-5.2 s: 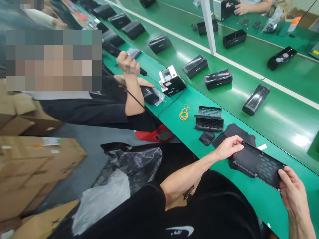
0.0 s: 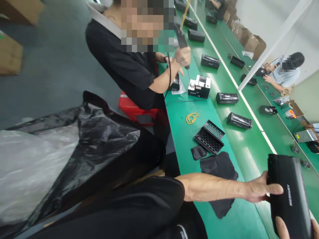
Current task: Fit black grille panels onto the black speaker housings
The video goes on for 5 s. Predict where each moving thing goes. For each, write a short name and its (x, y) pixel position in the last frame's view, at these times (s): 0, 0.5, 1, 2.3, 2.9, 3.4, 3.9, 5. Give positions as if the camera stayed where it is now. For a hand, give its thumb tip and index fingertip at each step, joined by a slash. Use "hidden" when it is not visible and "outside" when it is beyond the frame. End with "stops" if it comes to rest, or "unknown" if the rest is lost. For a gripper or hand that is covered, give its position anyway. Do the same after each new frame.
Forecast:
black perforated grille panel: (273, 199) (271, 215) (272, 211) (243, 195) hidden hidden hidden hidden
black speaker housing: (289, 198) (289, 212) (284, 204) (244, 197) (268, 204) hidden hidden hidden
black mesh cloth piece: hidden hidden hidden hidden hidden (231, 191) (222, 194) (233, 204)
left hand: (282, 193)/(284, 175) (277, 188)/(293, 168) (269, 190)/(270, 166) (256, 174)/(245, 174) unknown

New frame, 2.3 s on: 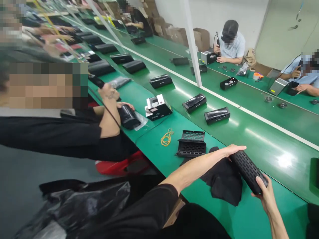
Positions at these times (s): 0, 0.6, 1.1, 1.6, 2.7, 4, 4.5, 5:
black speaker housing: (249, 173) (279, 162) hidden hidden hidden hidden hidden hidden
black perforated grille panel: (191, 148) (191, 148) (191, 148) (191, 148) (191, 148) (197, 152) (197, 149) (220, 177)
black mesh cloth piece: hidden hidden (229, 178) (229, 183) (231, 189) hidden hidden (194, 203)
right hand: (258, 178)/(263, 175) (291, 160)/(287, 164) (233, 196)/(237, 203) (237, 200)/(237, 205) (252, 203)/(255, 203) unknown

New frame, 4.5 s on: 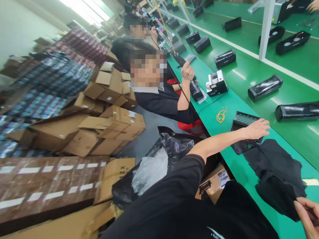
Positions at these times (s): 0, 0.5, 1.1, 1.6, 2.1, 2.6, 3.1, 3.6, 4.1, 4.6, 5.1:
black perforated grille panel: (248, 131) (281, 175) (283, 204) (294, 202) (301, 203) (306, 208) (306, 203) (309, 206) (308, 205) (307, 202) (307, 197)
black mesh cloth piece: hidden (274, 207) (283, 206) (294, 204) (300, 204) (305, 207) (305, 203) (309, 207) (308, 206) (307, 202) (308, 196)
left hand: (264, 135)/(265, 136) (293, 166)/(298, 166) outside/(313, 197) (279, 182)/(277, 173) (287, 176)/(286, 170) (293, 177)/(288, 172) (283, 176)/(276, 167) (295, 179)/(278, 171) (292, 174)/(282, 173) (288, 170)/(280, 171) (289, 167)/(283, 168)

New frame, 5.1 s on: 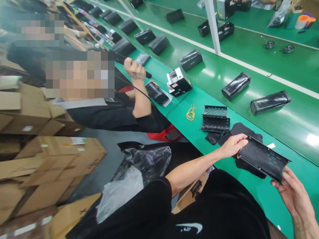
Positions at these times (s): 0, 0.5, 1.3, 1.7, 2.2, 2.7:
right hand: (282, 172)/(280, 166) (277, 172)/(279, 174) (270, 169)/(277, 168) (267, 167)/(278, 168) (276, 167)/(277, 170) (280, 170)/(277, 175)

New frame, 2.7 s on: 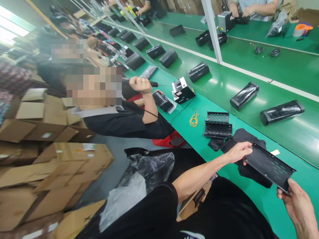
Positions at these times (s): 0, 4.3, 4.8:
black perforated grille panel: (269, 167) outside hidden
left hand: (256, 152)/(254, 152) (293, 128)/(318, 123) (298, 153)/(298, 109)
right hand: (286, 178)/(283, 184) outside outside

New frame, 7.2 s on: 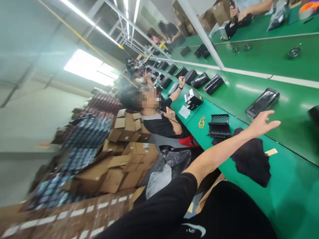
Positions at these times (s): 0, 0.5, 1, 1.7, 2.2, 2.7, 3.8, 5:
black mesh cloth piece: hidden (255, 163) (259, 168) outside (255, 175) (231, 140) (240, 152) (252, 167)
black perforated grille panel: (219, 130) (219, 130) (219, 130) (219, 130) (219, 130) (219, 130) (236, 152) (249, 167)
left hand: (278, 124)/(276, 123) (245, 163)/(244, 158) (251, 164)/(249, 158) (253, 160)/(256, 154) (248, 166)/(252, 164) (223, 133)/(227, 133) (227, 146)/(233, 140) (240, 154)/(244, 153)

